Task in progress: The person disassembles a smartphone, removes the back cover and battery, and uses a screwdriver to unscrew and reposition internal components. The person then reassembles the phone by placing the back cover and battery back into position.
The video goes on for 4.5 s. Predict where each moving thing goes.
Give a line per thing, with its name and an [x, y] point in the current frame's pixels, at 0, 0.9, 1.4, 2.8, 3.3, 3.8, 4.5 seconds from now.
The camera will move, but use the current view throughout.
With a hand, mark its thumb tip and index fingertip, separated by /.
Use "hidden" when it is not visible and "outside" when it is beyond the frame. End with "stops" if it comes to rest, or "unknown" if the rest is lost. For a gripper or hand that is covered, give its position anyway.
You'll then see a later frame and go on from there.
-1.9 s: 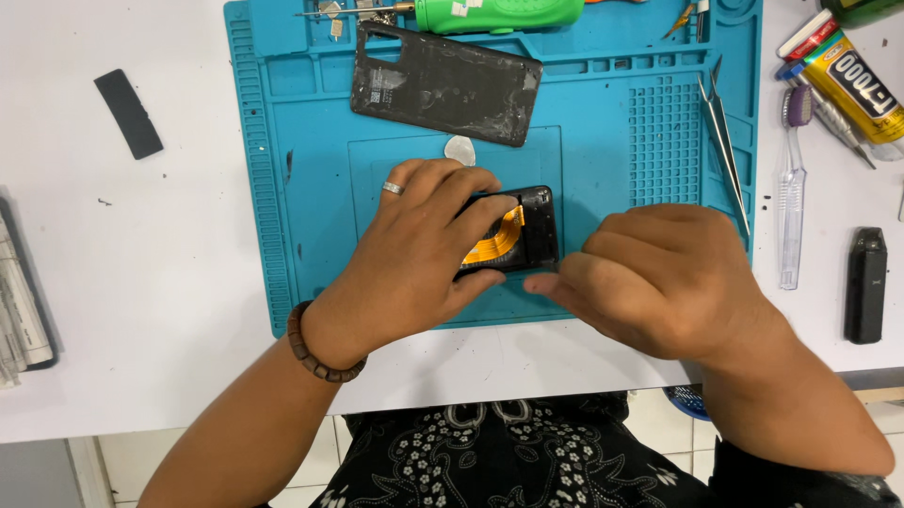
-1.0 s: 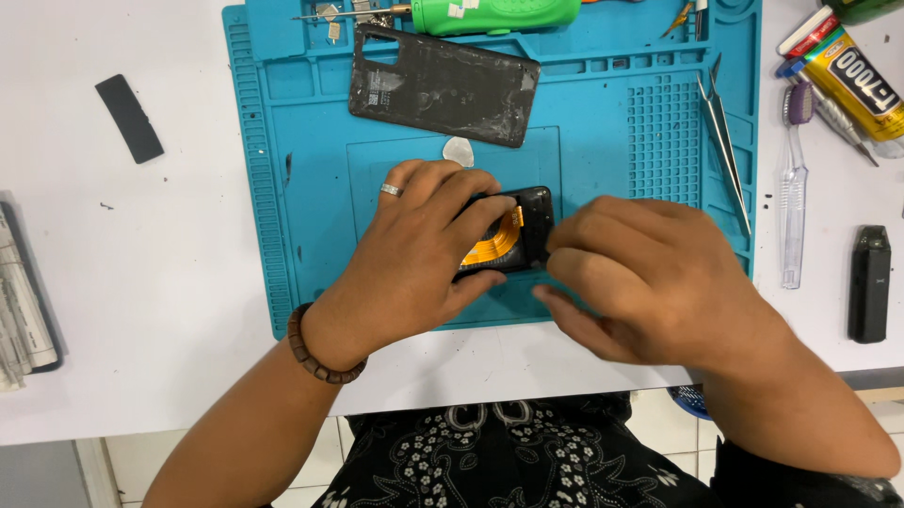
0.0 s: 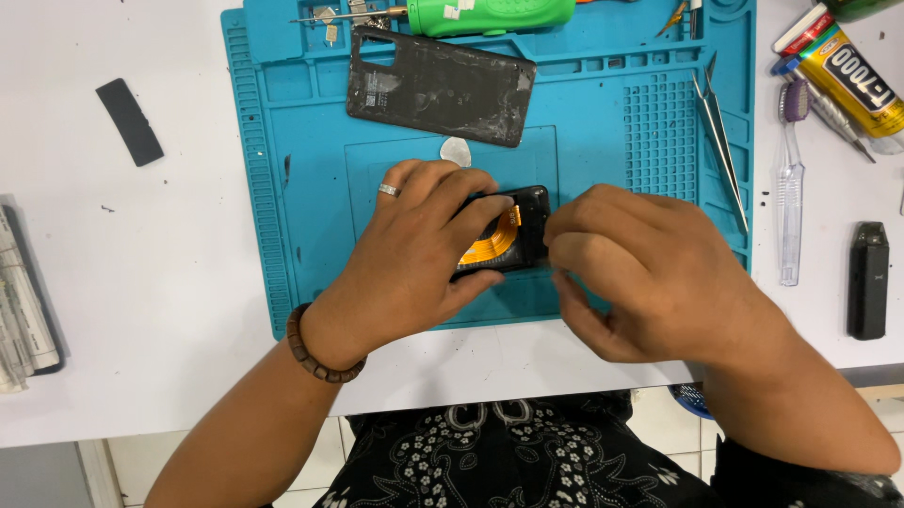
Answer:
silver precision screwdriver: hidden [699, 193] [642, 188] [598, 205] [585, 201] [508, 203] [448, 193]
opened black smartphone with orange ribbon cable: [477, 233] [515, 236] [506, 236] stops
left hand: [503, 280]/[506, 203] [537, 276]/[560, 220] [395, 188]/[400, 182] [466, 221]/[446, 174] [474, 209]/[460, 176] [402, 217]/[403, 200] [411, 239]/[397, 219]
right hand: [566, 258]/[569, 258] [681, 166]/[769, 162] [630, 168]/[695, 157] [600, 205]/[656, 190] [570, 208]/[623, 194] [493, 210]/[510, 184] [429, 204]/[428, 182]

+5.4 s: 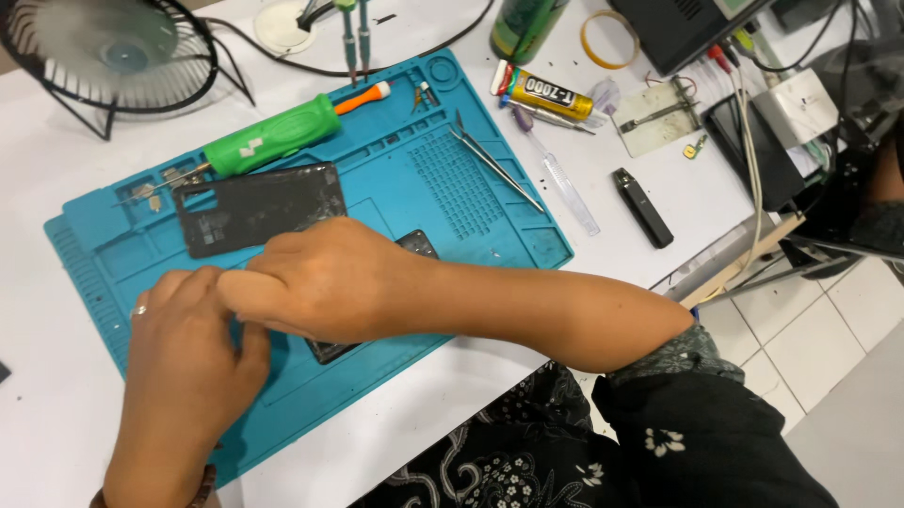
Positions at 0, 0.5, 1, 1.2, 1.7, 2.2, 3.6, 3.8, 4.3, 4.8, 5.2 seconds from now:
silver precision screwdriver: hidden hidden hidden hidden [319, 239] [356, 222] [340, 235] [350, 229] [345, 254] [341, 255] [314, 273]
left hand: [250, 321]/[241, 311] [241, 319]/[230, 296] [240, 327]/[229, 292] [232, 322]/[233, 288] [198, 302]/[201, 289] [248, 307]/[251, 306] [268, 281]/[242, 280] [285, 287]/[253, 279] [281, 317]/[263, 282] [305, 333]/[258, 285] [219, 319]/[227, 301]
right hand: [267, 298]/[270, 297] [258, 291]/[252, 288] [281, 309]/[257, 310] [278, 285]/[268, 307] [298, 251]/[297, 230] [342, 219]/[347, 197] [347, 254]/[368, 231] [347, 244]/[380, 210] [328, 255]/[332, 230] [326, 263]/[328, 234] [284, 300]/[299, 258]

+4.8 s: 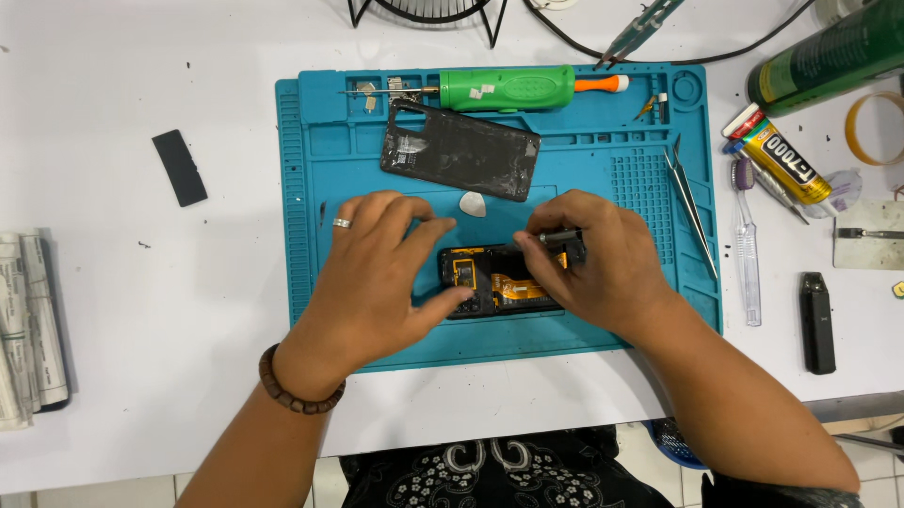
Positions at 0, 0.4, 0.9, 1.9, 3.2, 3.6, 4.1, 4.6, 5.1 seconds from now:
silver precision screwdriver: [542, 238] [523, 248] [515, 248] [510, 252] [562, 239] [560, 246] [490, 303] [472, 307] hidden
left hand: [471, 292]/[452, 228] [403, 241]/[414, 228] [414, 239]/[421, 241] [339, 202]/[319, 184] [459, 258]/[437, 232] [466, 257]/[444, 237] [435, 266]/[428, 222] [390, 228]/[390, 204] [416, 238]/[414, 260]
right hand: [521, 237]/[545, 215] [481, 258]/[518, 228] [510, 248]/[507, 233] [506, 254]/[513, 233] [553, 251]/[608, 228] [543, 266]/[599, 244] [480, 307]/[503, 290] [460, 312]/[471, 298] [436, 331]/[467, 331]

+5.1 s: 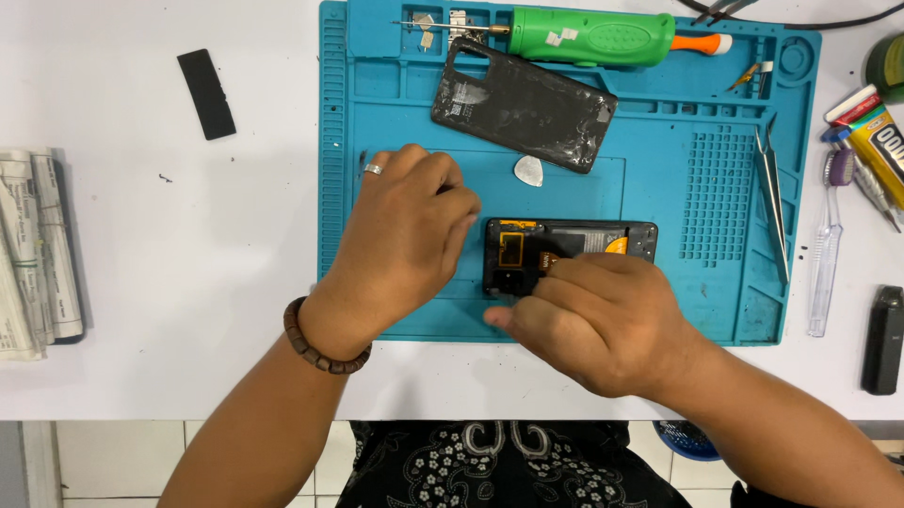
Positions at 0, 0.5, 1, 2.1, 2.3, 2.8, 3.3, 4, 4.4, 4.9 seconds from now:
silver precision screwdriver: hidden hidden hidden hidden [649, 260] [628, 276] [609, 291] [645, 310] [639, 313] [629, 317]
left hand: [469, 204]/[463, 228] [467, 206]/[467, 218] [488, 213]/[498, 200] [489, 235]/[477, 202] [461, 232]/[449, 197] [458, 261]/[459, 214] [525, 262]/[506, 231] [537, 260]/[516, 223] [547, 266]/[523, 232] [549, 272]/[526, 238]
right hand: [491, 313]/[530, 317] [520, 329]/[516, 324] [502, 309]/[530, 308] [546, 299]/[535, 312] [632, 261]/[636, 253] [580, 275]/[574, 258] [608, 287]/[585, 270] [586, 274]/[636, 314] [585, 265]/[634, 308] [586, 262]/[619, 303]

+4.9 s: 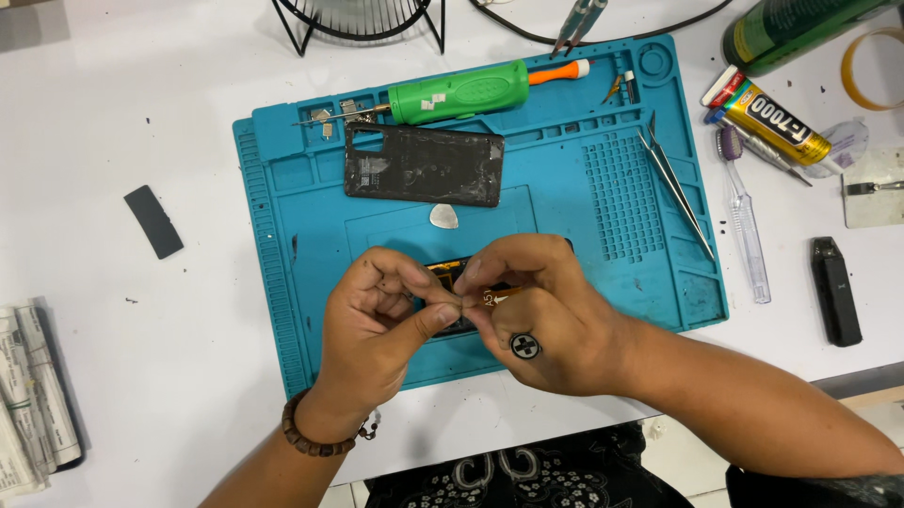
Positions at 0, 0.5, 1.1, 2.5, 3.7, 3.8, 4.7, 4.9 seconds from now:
silver precision screwdriver: [517, 339] [515, 339] [602, 253] [553, 291] [631, 173] [604, 188] [531, 255] [526, 253]
left hand: [460, 309]/[430, 285] [463, 311]/[430, 287] [430, 331]/[412, 300] [418, 338]/[419, 303] [423, 303]/[403, 277] [429, 300]/[406, 276] [434, 291]/[406, 274] [433, 285]/[403, 272]
right hand: [472, 298]/[503, 329] [480, 298]/[497, 331] [541, 230]/[585, 257] [497, 279]/[546, 293] [637, 139]/[678, 131] [605, 163]/[650, 150] [521, 263]/[583, 238] [511, 257]/[573, 239]

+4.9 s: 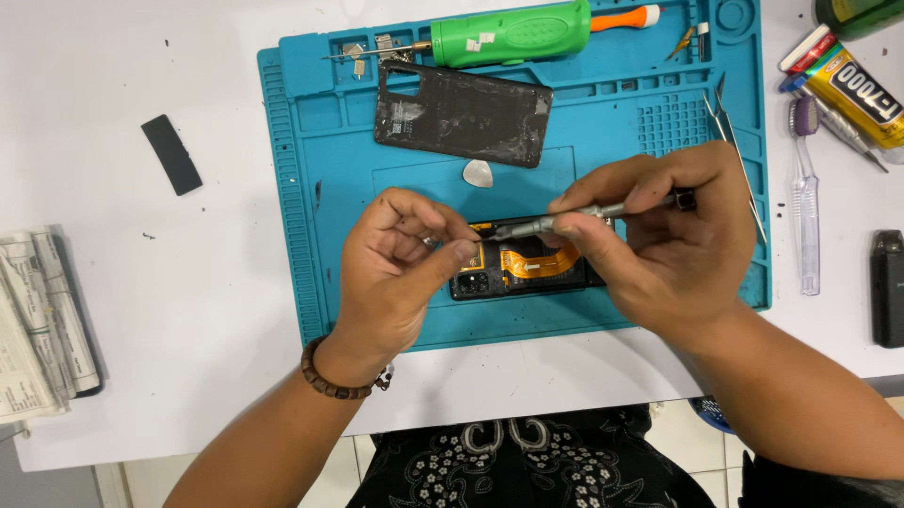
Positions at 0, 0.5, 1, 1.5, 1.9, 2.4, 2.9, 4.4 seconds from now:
silver precision screwdriver: [586, 217] [586, 214] [533, 277] [515, 287] [502, 300] [492, 317] [492, 331] hidden
left hand: [470, 245]/[439, 229] [482, 247]/[460, 225] [461, 249]/[452, 223] [466, 252]/[452, 232] [465, 247]/[452, 232] [348, 204]/[358, 191] [334, 189]/[334, 183] [468, 210]/[468, 191]
right hand: [567, 220]/[644, 205] [570, 210]/[631, 192] [522, 287]/[553, 272] [505, 295]/[528, 290] [481, 320]/[522, 311] [475, 343]/[518, 335] [505, 321]/[531, 343] [551, 298]/[554, 306]

